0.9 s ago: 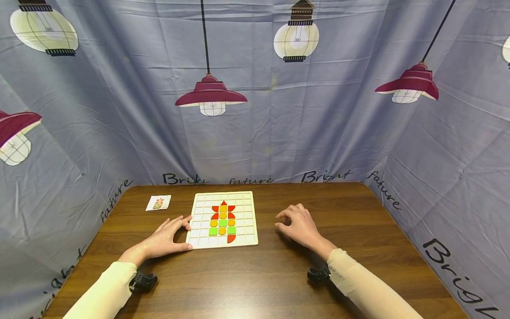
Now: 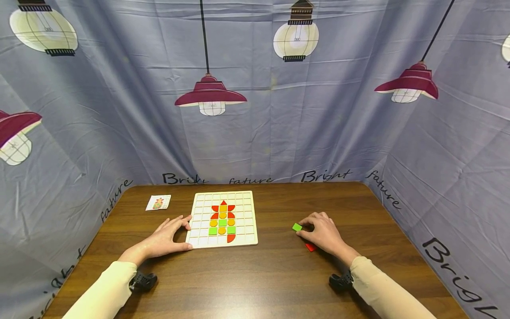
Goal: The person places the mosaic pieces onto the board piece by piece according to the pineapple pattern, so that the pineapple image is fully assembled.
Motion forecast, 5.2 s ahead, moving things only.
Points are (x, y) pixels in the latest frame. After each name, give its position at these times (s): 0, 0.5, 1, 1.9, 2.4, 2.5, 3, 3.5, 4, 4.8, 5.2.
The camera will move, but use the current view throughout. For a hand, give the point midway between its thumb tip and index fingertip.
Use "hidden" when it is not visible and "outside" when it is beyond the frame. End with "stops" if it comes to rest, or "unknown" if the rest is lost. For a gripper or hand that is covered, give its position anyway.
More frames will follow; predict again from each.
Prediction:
green square mosaic piece: (297, 228) (297, 227) (297, 228) (289, 226) (250, 228) (242, 230) (221, 239) stops
right hand: (303, 230) (304, 229) (304, 229) (298, 229) (258, 229) (251, 232) (231, 241) (231, 239) (238, 233) (310, 238) (314, 246)

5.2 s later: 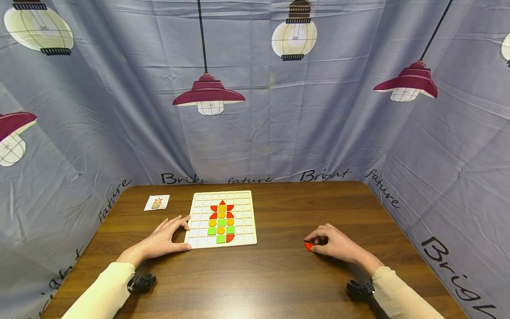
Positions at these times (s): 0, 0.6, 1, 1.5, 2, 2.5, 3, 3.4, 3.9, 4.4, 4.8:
red quarter-circle mosaic piece: (309, 246) (307, 244) (305, 247) (302, 248) (302, 247) (302, 247) (302, 247) (299, 246) (264, 233) (227, 234) (213, 239)
right hand: (313, 246) (312, 243) (314, 248) (306, 248) (309, 249) (310, 249) (310, 249) (307, 249) (271, 235) (236, 234) (220, 240)

